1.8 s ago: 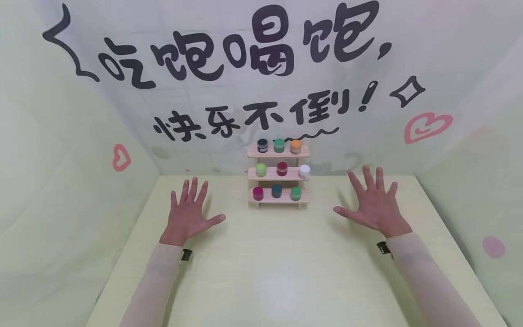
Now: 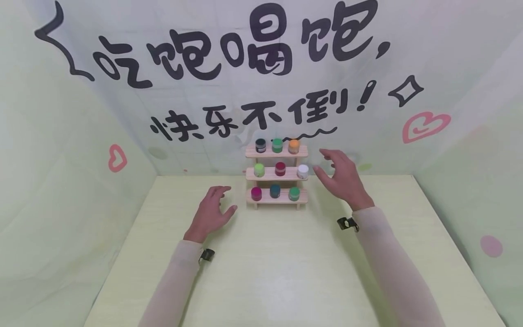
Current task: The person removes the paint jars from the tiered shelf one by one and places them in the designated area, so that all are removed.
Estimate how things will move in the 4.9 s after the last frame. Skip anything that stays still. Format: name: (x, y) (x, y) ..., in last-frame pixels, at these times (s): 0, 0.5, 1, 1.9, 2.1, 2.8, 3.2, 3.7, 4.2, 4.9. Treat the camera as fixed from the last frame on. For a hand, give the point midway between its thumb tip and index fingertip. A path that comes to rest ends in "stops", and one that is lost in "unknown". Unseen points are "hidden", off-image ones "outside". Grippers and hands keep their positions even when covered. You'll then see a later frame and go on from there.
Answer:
orange paint jar: (294, 146) (294, 146) (294, 146) (293, 146) (296, 146) (308, 153) (317, 162) (326, 175) (331, 186) (332, 195)
left hand: (234, 198) (239, 198) (245, 198) (250, 196) stops
right hand: (320, 160) (312, 150) (303, 145) (293, 144) (295, 145) (307, 151) (316, 160) (326, 174) (332, 185) (332, 194)

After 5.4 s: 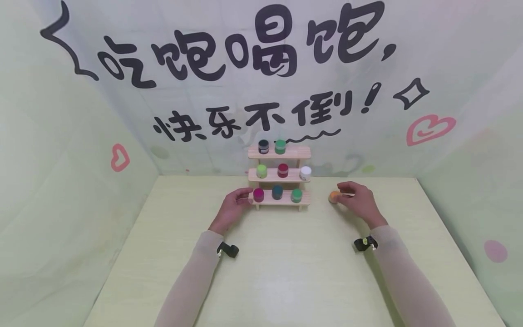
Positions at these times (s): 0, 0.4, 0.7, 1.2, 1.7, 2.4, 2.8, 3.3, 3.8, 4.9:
green paint jar: (280, 146) (280, 146) (280, 146) (280, 146) (280, 146) (280, 146) (280, 146) (280, 148) (283, 148) (305, 158)
right hand: (338, 191) (337, 179) (331, 171) (323, 160) (312, 150) (295, 148) (287, 146) (280, 146) (283, 146) (306, 155)

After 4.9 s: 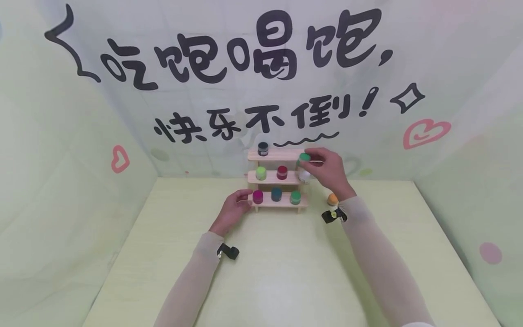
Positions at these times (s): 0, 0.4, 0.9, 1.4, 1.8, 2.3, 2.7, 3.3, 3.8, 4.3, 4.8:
green paint jar: (304, 160) (316, 165) (327, 174) (339, 185) (348, 193) (351, 200) stops
right hand: (305, 157) (317, 163) (330, 172) (342, 183) (351, 190) (353, 197) (354, 198) (354, 185) (336, 173) (318, 160) (297, 155)

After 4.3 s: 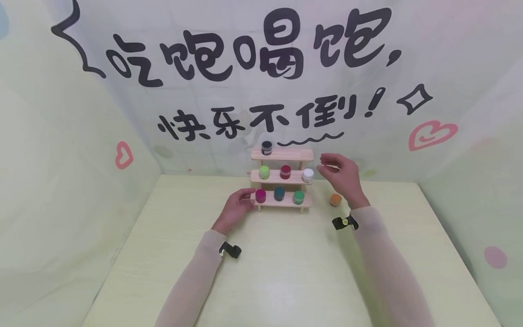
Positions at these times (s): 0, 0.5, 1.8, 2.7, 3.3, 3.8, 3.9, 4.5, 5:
black paint jar: (266, 148) (266, 148) (266, 147) (278, 150) (288, 157) (299, 163) (303, 165) (317, 172) (332, 180)
right hand: (322, 161) (301, 154) (268, 145) (277, 148) (288, 157) (300, 162) (303, 164) (319, 172) (334, 179)

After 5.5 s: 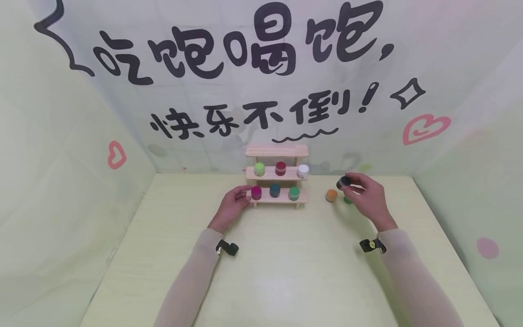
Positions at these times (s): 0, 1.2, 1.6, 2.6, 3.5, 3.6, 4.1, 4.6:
black paint jar: (343, 183) (367, 196) (368, 199) stops
right hand: (347, 181) (371, 193) (372, 196) (369, 183) (337, 175) (333, 174) (312, 171) (303, 170)

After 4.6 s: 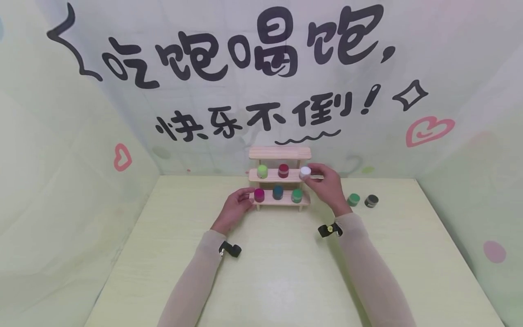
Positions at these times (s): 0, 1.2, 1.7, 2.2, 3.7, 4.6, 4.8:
white paint jar: (305, 173) (315, 181) (323, 189) (332, 198) (339, 215) stops
right hand: (306, 171) (315, 179) (323, 187) (332, 197) (342, 216) (342, 201) (338, 199)

